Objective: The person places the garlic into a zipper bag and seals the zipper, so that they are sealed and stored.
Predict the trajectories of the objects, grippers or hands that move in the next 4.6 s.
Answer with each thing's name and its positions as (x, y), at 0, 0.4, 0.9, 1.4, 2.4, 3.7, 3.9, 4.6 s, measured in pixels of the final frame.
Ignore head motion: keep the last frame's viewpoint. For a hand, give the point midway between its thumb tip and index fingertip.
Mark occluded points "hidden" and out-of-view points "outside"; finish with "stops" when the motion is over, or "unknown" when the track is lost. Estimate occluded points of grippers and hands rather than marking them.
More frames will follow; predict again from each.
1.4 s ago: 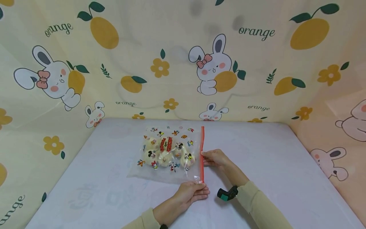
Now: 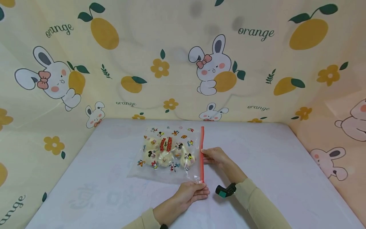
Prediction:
right hand: (204, 152) (204, 152) (204, 151) (204, 150) (204, 149) (205, 145) (206, 144) (207, 142)

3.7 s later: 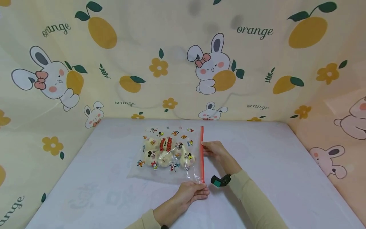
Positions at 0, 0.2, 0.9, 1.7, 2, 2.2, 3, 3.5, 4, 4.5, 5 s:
left hand: (211, 185) (211, 186) (213, 188) (213, 189) (213, 189) (213, 189) (212, 190) (213, 192) (214, 193) stops
right hand: (205, 144) (205, 143) (206, 141) (207, 140) (207, 138) (207, 138) (208, 136) stops

